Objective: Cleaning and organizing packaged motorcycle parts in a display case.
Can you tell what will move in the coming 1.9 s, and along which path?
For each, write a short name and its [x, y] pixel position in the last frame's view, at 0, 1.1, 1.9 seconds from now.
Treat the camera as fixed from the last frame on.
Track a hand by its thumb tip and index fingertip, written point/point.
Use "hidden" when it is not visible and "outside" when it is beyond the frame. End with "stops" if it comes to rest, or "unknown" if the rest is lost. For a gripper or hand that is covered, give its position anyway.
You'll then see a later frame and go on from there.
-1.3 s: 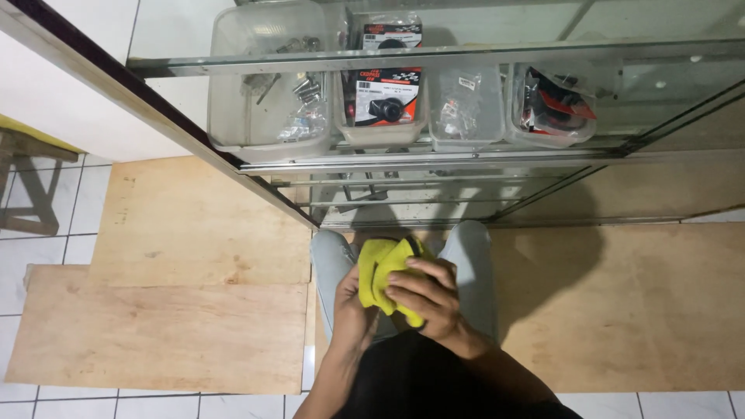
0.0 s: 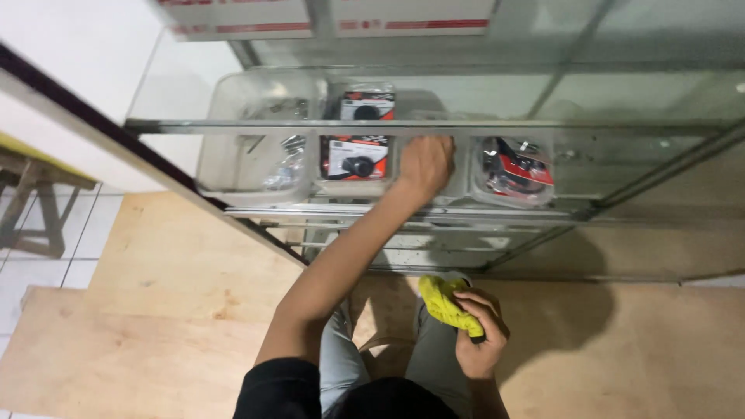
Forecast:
yellow cleaning cloth: [448, 305] [422, 303] [433, 313]
left hand: [444, 156]/[439, 153] [280, 145]/[278, 149] [247, 151]/[253, 149]
right hand: [458, 318]/[457, 301] [435, 319]/[430, 297] [447, 330]/[444, 307]

